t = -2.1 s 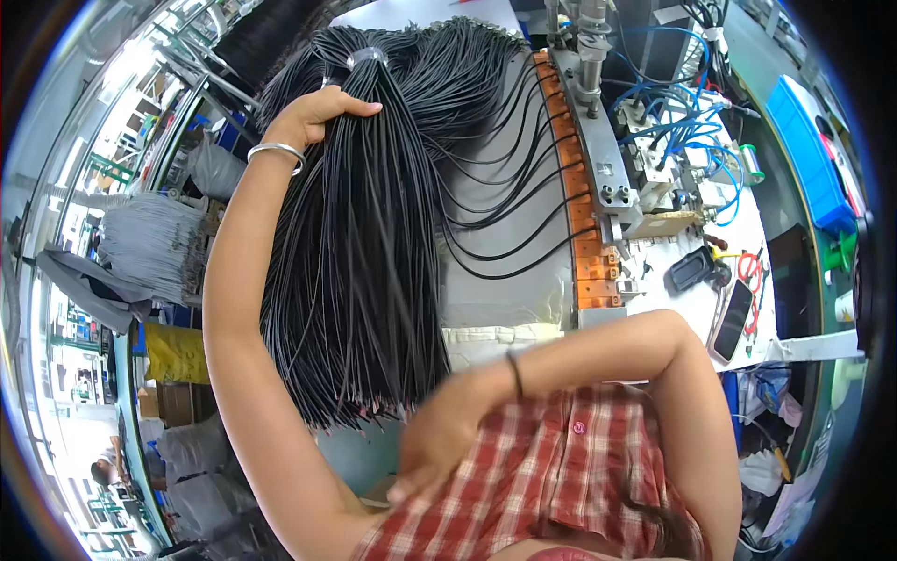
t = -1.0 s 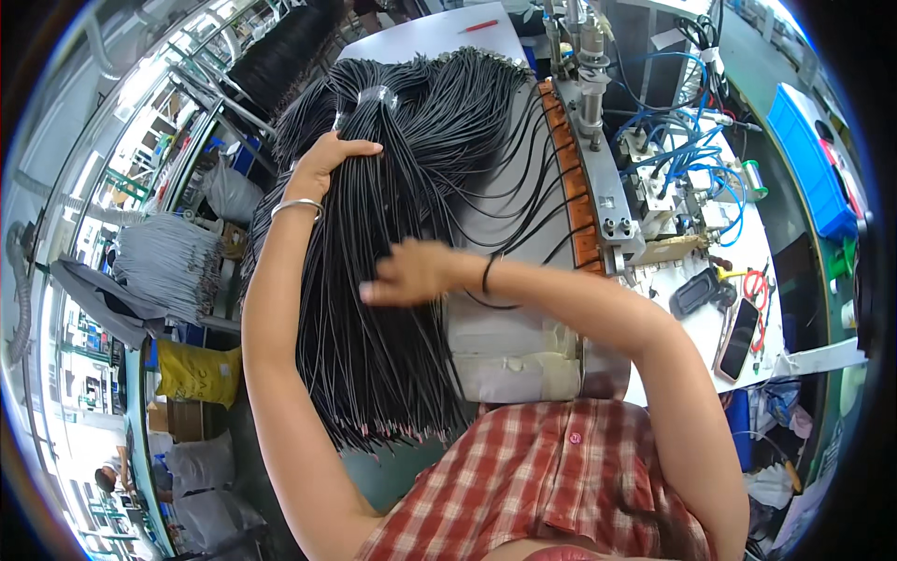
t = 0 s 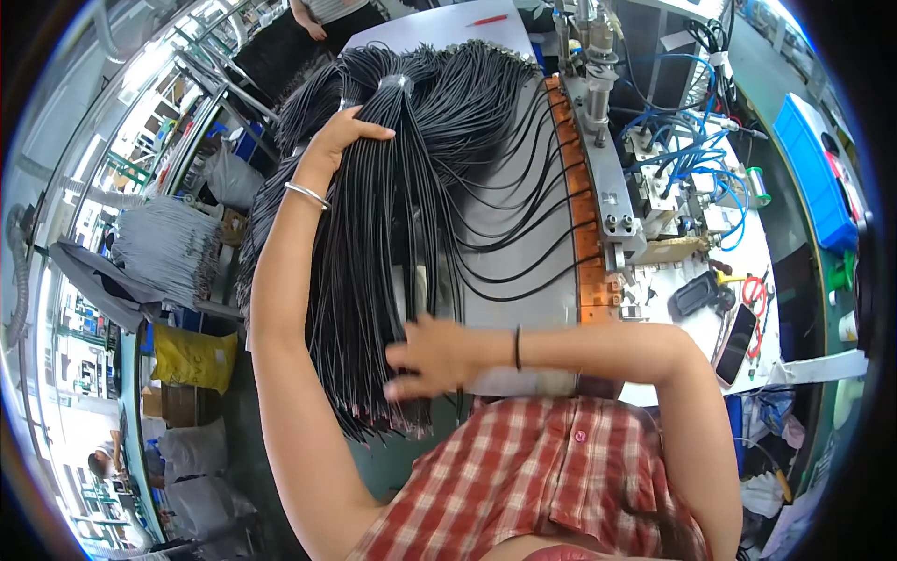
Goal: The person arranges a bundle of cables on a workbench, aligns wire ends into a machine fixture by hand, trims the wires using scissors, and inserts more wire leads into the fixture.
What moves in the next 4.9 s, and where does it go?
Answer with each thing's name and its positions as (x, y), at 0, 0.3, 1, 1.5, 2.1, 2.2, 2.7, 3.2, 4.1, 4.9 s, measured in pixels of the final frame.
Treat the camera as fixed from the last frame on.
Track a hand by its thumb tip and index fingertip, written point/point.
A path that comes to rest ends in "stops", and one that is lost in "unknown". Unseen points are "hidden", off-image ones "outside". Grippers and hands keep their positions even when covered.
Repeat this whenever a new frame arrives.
tied bundle of black cables: (385, 238) (396, 239) (414, 207) (492, 199) (508, 177) (495, 179) (494, 177) (486, 192) stops
left hand: (389, 134)/(388, 122) (398, 120)/(397, 110) (415, 108)/(399, 87) (439, 310)/(442, 301) (596, 295)/(601, 292) (579, 306)/(585, 302) (578, 310)/(585, 302) (555, 302)/(586, 283) (571, 307)/(580, 302) (562, 308)/(589, 296)
right hand: (392, 396)/(406, 364) (407, 447)/(422, 438) (427, 233)/(437, 218) (556, 337)/(562, 332) (679, 306)/(667, 298) (656, 300)/(646, 291) (626, 290)/(626, 276) (632, 308)/(631, 297) (625, 299)/(624, 299) (620, 301)/(620, 302)

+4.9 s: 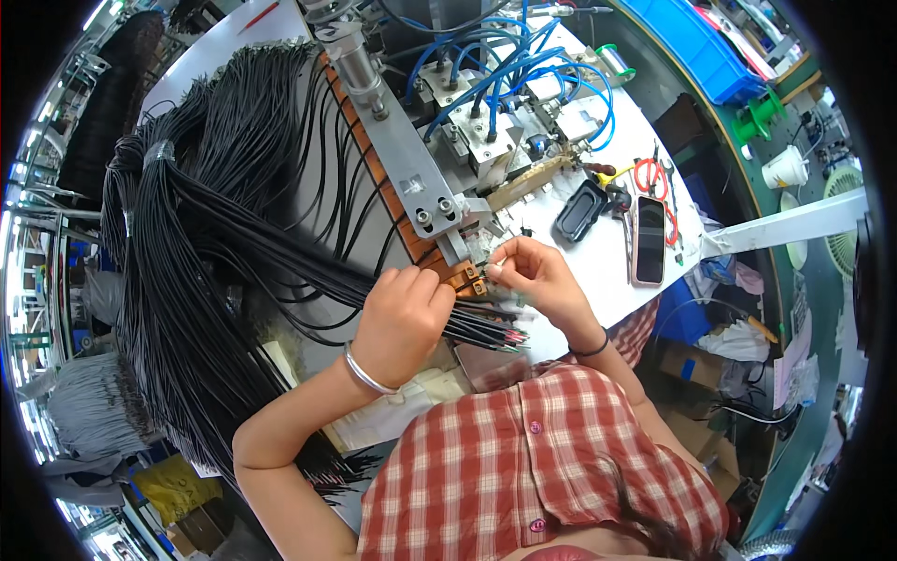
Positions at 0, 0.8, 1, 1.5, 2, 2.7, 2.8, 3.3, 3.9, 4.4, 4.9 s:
left hand: (424, 320)/(446, 294) (426, 325)/(432, 313) (426, 328)/(436, 311) (421, 324)/(432, 310) (430, 318)/(435, 310) (433, 316)/(438, 310) (432, 317)/(449, 303) (430, 314)/(443, 304) (430, 314)/(437, 309) (435, 314)/(447, 298) (429, 315)/(436, 305)

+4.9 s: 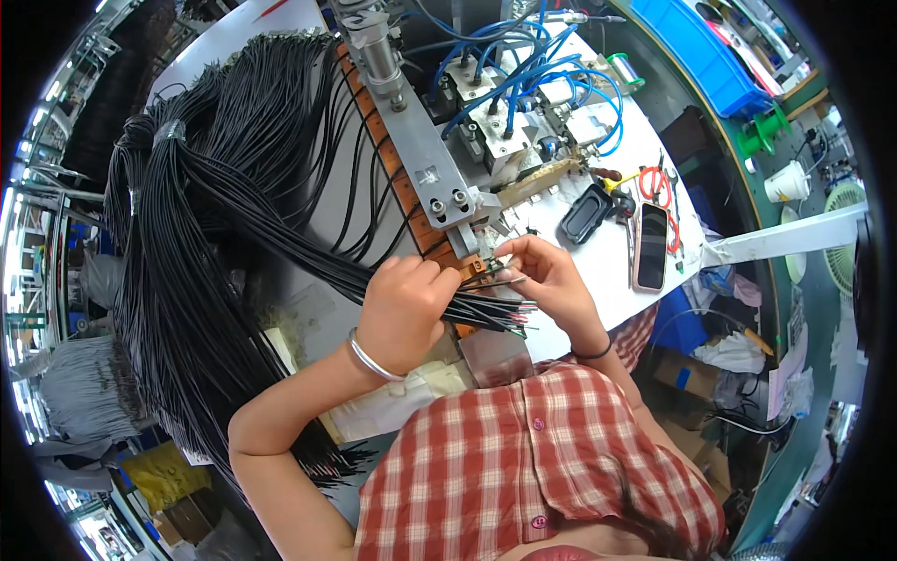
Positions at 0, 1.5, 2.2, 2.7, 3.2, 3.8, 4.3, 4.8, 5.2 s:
right hand: (501, 262)/(500, 263) (496, 261)/(495, 273) (499, 268)/(496, 268) (500, 273)/(502, 277) (501, 256)/(504, 266) (500, 270)/(497, 264) (505, 281)/(500, 278) (501, 267)/(506, 274) (494, 258)/(497, 270)

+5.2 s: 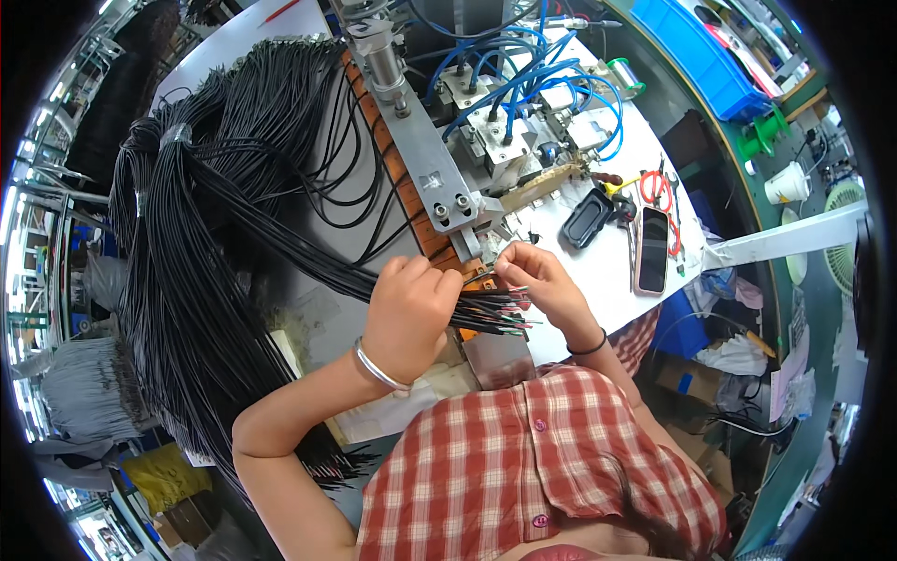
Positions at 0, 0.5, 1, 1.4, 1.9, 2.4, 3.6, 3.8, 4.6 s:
right hand: (496, 263)/(500, 274) (546, 301)/(541, 304) (516, 260)/(514, 252) (501, 267)/(497, 265) (504, 271)/(503, 276) (496, 270)/(496, 273) (500, 291)/(495, 292) (503, 274)/(503, 275) (502, 268)/(497, 257)

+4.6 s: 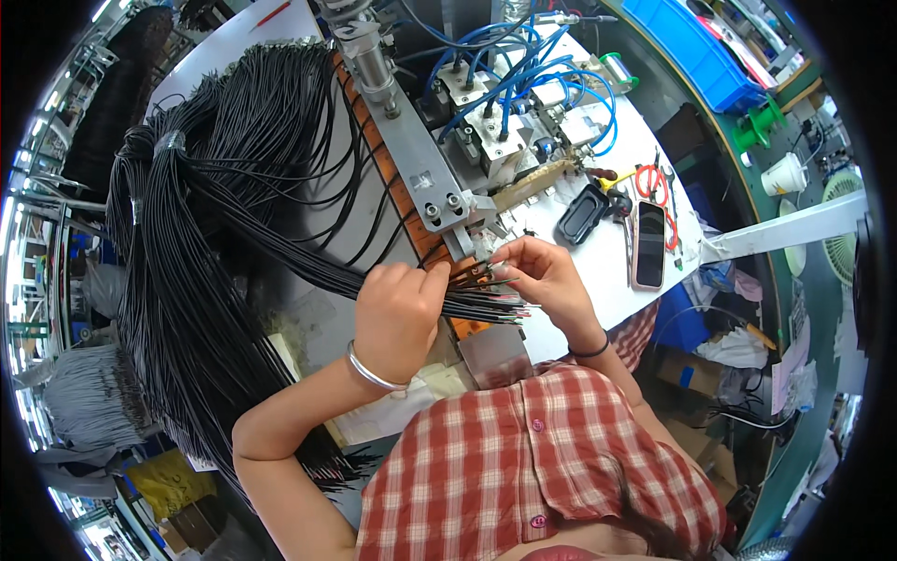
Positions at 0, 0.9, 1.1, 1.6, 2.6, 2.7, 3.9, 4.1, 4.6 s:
left hand: (420, 306)/(437, 283) (426, 317)/(442, 295) stops
right hand: (497, 266)/(492, 255) (500, 266)/(494, 263) (499, 269)/(495, 267) (497, 272)/(497, 275) (497, 267)/(493, 269) (495, 266)/(492, 266) (491, 265)/(493, 267) (496, 272)/(492, 268) (497, 295)/(487, 293)

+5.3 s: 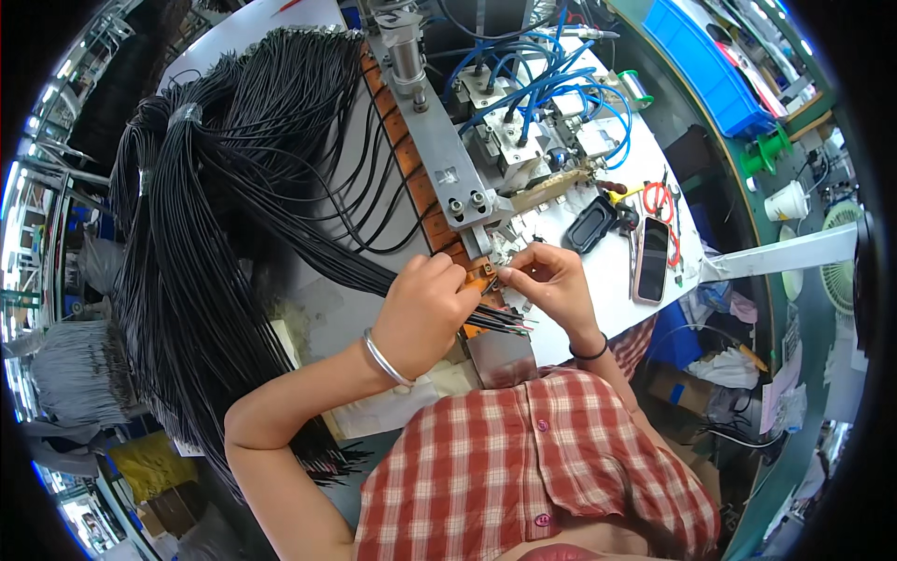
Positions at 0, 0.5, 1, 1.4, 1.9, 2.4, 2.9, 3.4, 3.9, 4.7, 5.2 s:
left hand: (449, 309)/(466, 302) (438, 305)/(454, 298) (436, 306)/(450, 298) (439, 306)/(453, 300) (437, 306)/(451, 300) (439, 311)/(457, 296) (437, 305)/(456, 287) (436, 307)/(455, 289) (447, 301)/(467, 290) (436, 300)/(444, 296) (445, 308)/(462, 294)

